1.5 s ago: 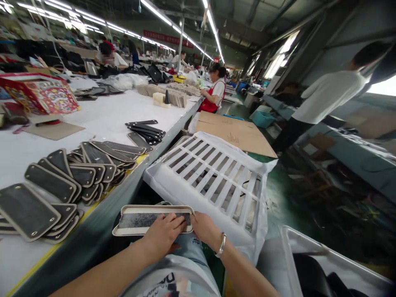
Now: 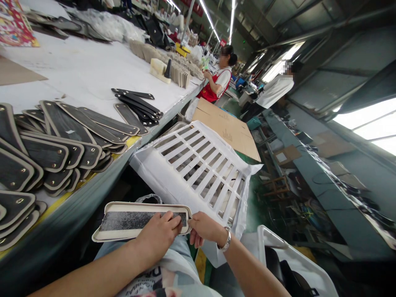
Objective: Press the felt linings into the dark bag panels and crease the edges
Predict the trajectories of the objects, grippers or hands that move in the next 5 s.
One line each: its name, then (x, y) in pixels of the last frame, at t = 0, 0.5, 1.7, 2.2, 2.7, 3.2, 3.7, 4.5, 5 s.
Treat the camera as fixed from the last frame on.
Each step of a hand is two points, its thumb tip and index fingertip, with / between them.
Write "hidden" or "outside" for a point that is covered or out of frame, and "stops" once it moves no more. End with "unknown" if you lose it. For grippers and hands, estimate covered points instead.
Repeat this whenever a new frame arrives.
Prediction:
black bag with cream-trimmed base: (142, 222) (143, 221) (150, 222) (149, 222) (149, 217) (154, 225) (157, 229) (154, 228) (152, 229)
left hand: (175, 235)/(181, 226) (175, 234)/(182, 225) (93, 201)/(94, 204) (112, 214)/(97, 217) (118, 207)/(102, 212) (153, 207)/(159, 195) (168, 212)/(171, 215) (170, 216)/(170, 217) (176, 228)/(178, 209)
right hand: (188, 224)/(192, 238) (192, 217)/(189, 230) (186, 217)/(190, 230) (184, 220)/(191, 231) (185, 215)/(189, 228) (189, 210)/(188, 200) (186, 212)/(186, 215) (187, 214)/(186, 217) (184, 224)/(184, 221)

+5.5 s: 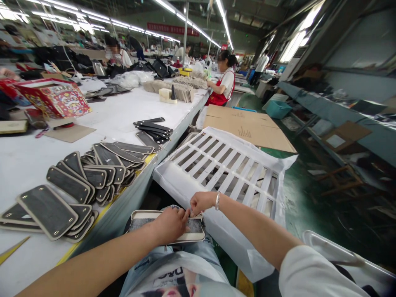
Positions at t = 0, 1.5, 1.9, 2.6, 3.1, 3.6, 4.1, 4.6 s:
right hand: (192, 218)/(195, 216) (154, 212)/(150, 214) (140, 213)/(138, 216) (191, 211)/(187, 208) (196, 239)/(199, 244) (197, 236)/(198, 242) (201, 234)/(201, 220) (192, 257)/(187, 243)

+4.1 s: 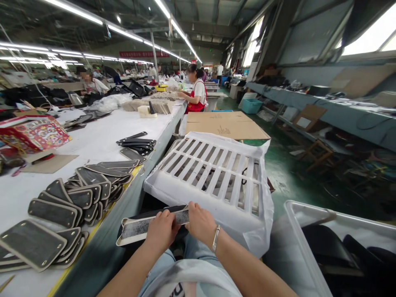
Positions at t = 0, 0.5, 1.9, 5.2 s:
left hand: (176, 224)/(173, 224) (171, 225)/(170, 220) (141, 230)/(142, 235) unknown
right hand: (190, 223)/(188, 211) (183, 243)/(176, 232) (157, 247)/(156, 226) (157, 254)/(147, 234)

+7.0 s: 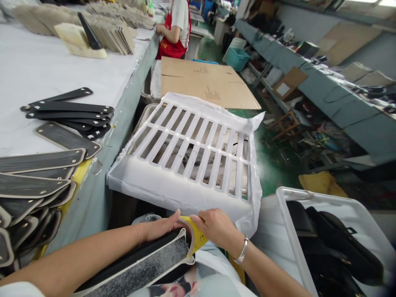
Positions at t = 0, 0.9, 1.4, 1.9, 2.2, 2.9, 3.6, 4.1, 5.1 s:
black bag with cream-trimmed base: (139, 268) (141, 265) (142, 261) (137, 268) (139, 268) (142, 269) (144, 272) (145, 273) (132, 294)
yellow forked creasing tool: (197, 233) (194, 229) (193, 224) (192, 227) (193, 229) (194, 229) (195, 234) (195, 237) (212, 245)
left hand: (182, 208)/(195, 241) (181, 213)/(189, 244) (168, 212)/(187, 235) (175, 215)/(188, 244) (172, 207)/(189, 244) (176, 220)/(189, 235) unknown
right hand: (194, 215)/(203, 227) (185, 210)/(191, 221) (177, 210)/(187, 217) (176, 211)/(186, 219) (182, 211)/(189, 221) (179, 215)/(187, 223) (181, 216)/(190, 225) (180, 219)/(190, 227) (196, 221)/(211, 237)

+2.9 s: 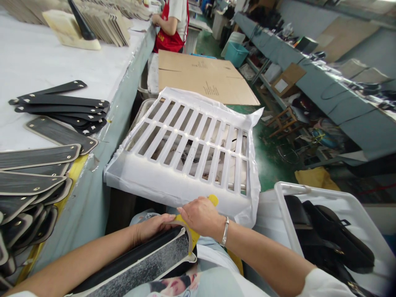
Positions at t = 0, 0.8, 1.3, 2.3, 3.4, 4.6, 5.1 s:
black bag with cream-trimmed base: (144, 265) (145, 267) (146, 268) (134, 281) hidden (142, 286) (147, 293)
yellow forked creasing tool: (194, 224) (196, 229) (196, 231) (212, 239) (205, 242) (225, 264) (223, 263)
right hand: (179, 210)/(188, 218) (182, 211)/(190, 221) (180, 215)/(190, 222) (196, 216)/(211, 231) (200, 212)/(190, 238) (229, 281)/(223, 261) (223, 274)/(221, 262)

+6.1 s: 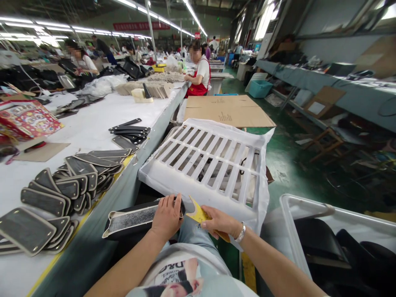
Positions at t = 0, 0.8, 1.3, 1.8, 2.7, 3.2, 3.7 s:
yellow forked creasing tool: (203, 218) (190, 219) (189, 218) (187, 217) (186, 217) stops
left hand: (178, 213)/(180, 195) (176, 214)/(183, 192) (173, 213)/(184, 194) (172, 215)/(183, 194) (168, 218)/(178, 195) (167, 213)/(180, 197) (165, 212)/(180, 196)
right hand: (199, 227)/(199, 219) (188, 233)/(190, 209) (184, 232)/(188, 208) (182, 232)/(188, 209) (180, 234)/(188, 211) (179, 232)/(188, 210) (178, 231)/(187, 210)

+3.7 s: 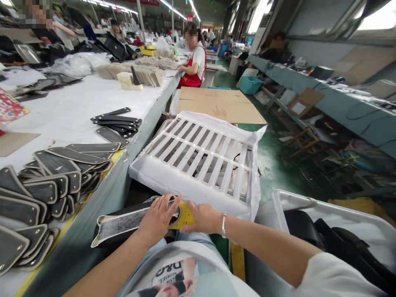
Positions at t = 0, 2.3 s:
yellow forked creasing tool: (185, 217) (198, 200)
left hand: (165, 214)/(181, 197) (176, 223)/(175, 199)
right hand: (180, 233)/(188, 210) (186, 197)/(188, 195)

